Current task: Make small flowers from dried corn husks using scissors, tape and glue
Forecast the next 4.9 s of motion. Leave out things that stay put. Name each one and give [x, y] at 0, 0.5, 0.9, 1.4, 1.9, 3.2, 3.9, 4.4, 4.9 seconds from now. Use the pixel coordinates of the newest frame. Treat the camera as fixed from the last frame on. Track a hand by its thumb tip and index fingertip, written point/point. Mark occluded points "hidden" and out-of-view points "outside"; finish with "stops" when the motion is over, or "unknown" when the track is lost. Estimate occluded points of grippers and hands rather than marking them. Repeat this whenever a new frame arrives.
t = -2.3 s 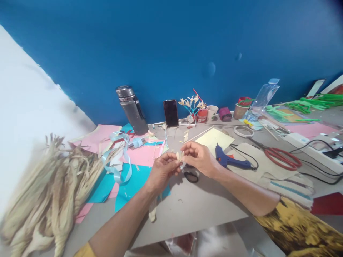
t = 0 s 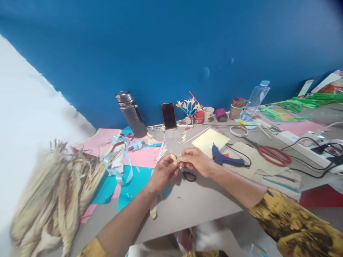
blue hot glue gun: [221, 158] [221, 158] [221, 158] [220, 158] [218, 159] [220, 161] [198, 176] stops
pale corn husk petal: [179, 158] [193, 144] [187, 163] hidden hidden hidden hidden hidden hidden
left hand: [180, 161]/[175, 165] [178, 167]/[175, 167] [177, 164]/[175, 170] [178, 163]/[175, 159] [177, 162]/[173, 156] [173, 159]/[169, 160] [174, 160]/[171, 162] stops
right hand: [179, 159]/[183, 163] [192, 144]/[194, 148] [187, 163]/[191, 169] [205, 162]/[204, 164] [220, 162]/[213, 157] [227, 164]/[222, 158] [201, 184]/[203, 174] [199, 183]/[208, 178] [201, 185]/[209, 176]

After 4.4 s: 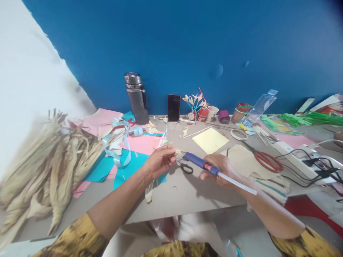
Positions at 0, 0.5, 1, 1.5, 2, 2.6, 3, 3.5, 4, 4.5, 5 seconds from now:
blue hot glue gun: [204, 165] [205, 165] [210, 160] [215, 152] [218, 155] stops
pale corn husk petal: [178, 151] [178, 151] [177, 150] [164, 139] [161, 141] [173, 149] [180, 166] [180, 159] [179, 162] stops
pale corn husk petal: hidden hidden hidden hidden hidden [188, 148] [183, 157] [184, 155] [192, 161] [184, 164] [182, 164]
left hand: [176, 151]/[172, 151] [177, 151]/[173, 152] [175, 149]/[171, 150] [160, 139]/[157, 140] [160, 139]/[157, 140] [172, 148]/[169, 148] [178, 161]/[177, 163] [180, 158]/[178, 159] [178, 158]/[174, 160] [180, 160]/[177, 155] [180, 160]/[176, 156]
right hand: [198, 174]/[205, 172] [200, 177]/[207, 171] [208, 165]/[214, 164] [217, 155]/[216, 150] [170, 160]/[174, 158] [188, 147]/[189, 147] [186, 157]/[186, 156] [189, 152]/[188, 157] [194, 157]/[195, 161] [184, 161]/[188, 162] [183, 160]/[186, 161]

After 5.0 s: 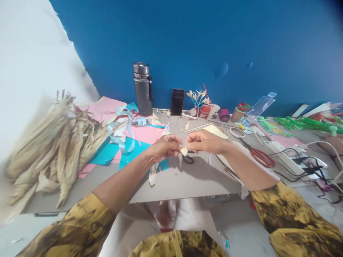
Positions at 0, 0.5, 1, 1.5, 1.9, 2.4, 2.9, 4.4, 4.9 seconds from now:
pale corn husk petal: [183, 151] [183, 151] [179, 138] [175, 135] [174, 134] [176, 133] [175, 133] [178, 135] [180, 136]
pale corn husk petal: [185, 151] [185, 151] [182, 140] [178, 136] [176, 135] [178, 133] [177, 132] [182, 135] [183, 137]
left hand: [184, 148]/[180, 145] [185, 147]/[180, 145] [180, 137]/[176, 135] [178, 136]/[174, 139] [177, 134]/[172, 136] [177, 135]/[175, 137] [180, 137]/[174, 138] [180, 141]/[177, 143] [181, 144]/[179, 144]
right hand: [187, 148]/[189, 149] [187, 148]/[188, 149] [182, 144]/[186, 147] [177, 139]/[181, 144] [179, 142]/[179, 141] [180, 138]/[181, 140] [178, 139]/[179, 141] [181, 139]/[182, 140] [182, 139]/[183, 142]

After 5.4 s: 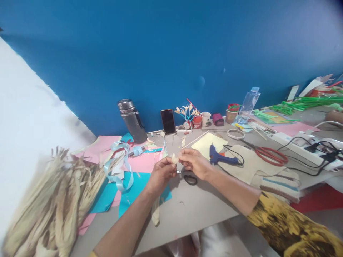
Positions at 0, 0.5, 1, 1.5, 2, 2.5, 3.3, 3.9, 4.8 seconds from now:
pale corn husk petal: [174, 158] [179, 151] [178, 159] hidden hidden hidden [172, 183] stops
pale corn husk petal: [177, 158] [182, 151] [180, 158] hidden hidden hidden [173, 186] stops
small folded corn husk petal: [183, 142] [183, 142] [183, 142] [183, 142] [183, 141] [175, 131] [184, 143] [183, 146] [171, 154]
left hand: [177, 166]/[174, 166] [171, 160]/[170, 160] [144, 148]/[143, 150] [170, 134]/[169, 134] [183, 138]/[186, 137] [181, 129]/[177, 130] [189, 141]/[185, 141] [184, 146]/[181, 149] [176, 156]/[173, 157]
right hand: [178, 156]/[181, 160] [184, 150]/[185, 152] [182, 159]/[181, 159] [186, 157]/[184, 158] [186, 161]/[183, 159] [184, 153]/[183, 158] [187, 144]/[189, 150] [185, 147]/[187, 151] [180, 155]/[181, 158]

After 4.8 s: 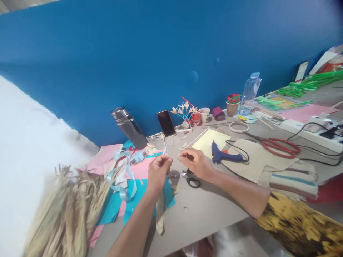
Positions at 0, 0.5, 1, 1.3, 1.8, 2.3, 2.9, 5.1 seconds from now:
small folded corn husk petal: [170, 158] [172, 161] [172, 164] [170, 162] [174, 163] [177, 162] [168, 161] [174, 164]
small corn husk piece: [183, 137] [183, 137] [183, 138] [182, 138] [180, 151] [179, 151] [183, 186] hidden
right hand: [179, 159]/[180, 162] [180, 163]/[177, 167] [182, 141]/[184, 137] [183, 141]/[184, 139] [184, 153]/[183, 155] [182, 151]/[183, 155] [188, 176]/[187, 176] unknown

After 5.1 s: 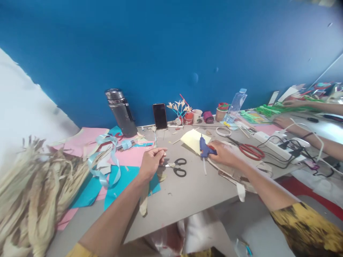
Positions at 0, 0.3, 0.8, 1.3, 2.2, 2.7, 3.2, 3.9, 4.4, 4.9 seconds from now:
blue hot glue gun: hidden [206, 150] [212, 152] [211, 159] [197, 164] [199, 164] [198, 165] [197, 165] [203, 153] [199, 145]
small folded corn husk petal: [164, 153] [169, 156] [191, 142] [182, 150] [178, 152] [179, 152] [179, 152] [179, 153] [172, 143] [156, 152]
left hand: [166, 151]/[167, 150] [171, 154]/[169, 151] [193, 147]/[193, 147] [182, 149]/[181, 150] [175, 154]/[175, 156] [176, 155]/[176, 157] [176, 154]/[176, 156] [177, 155]/[176, 157] [171, 147]/[167, 149] [155, 155]/[152, 157]

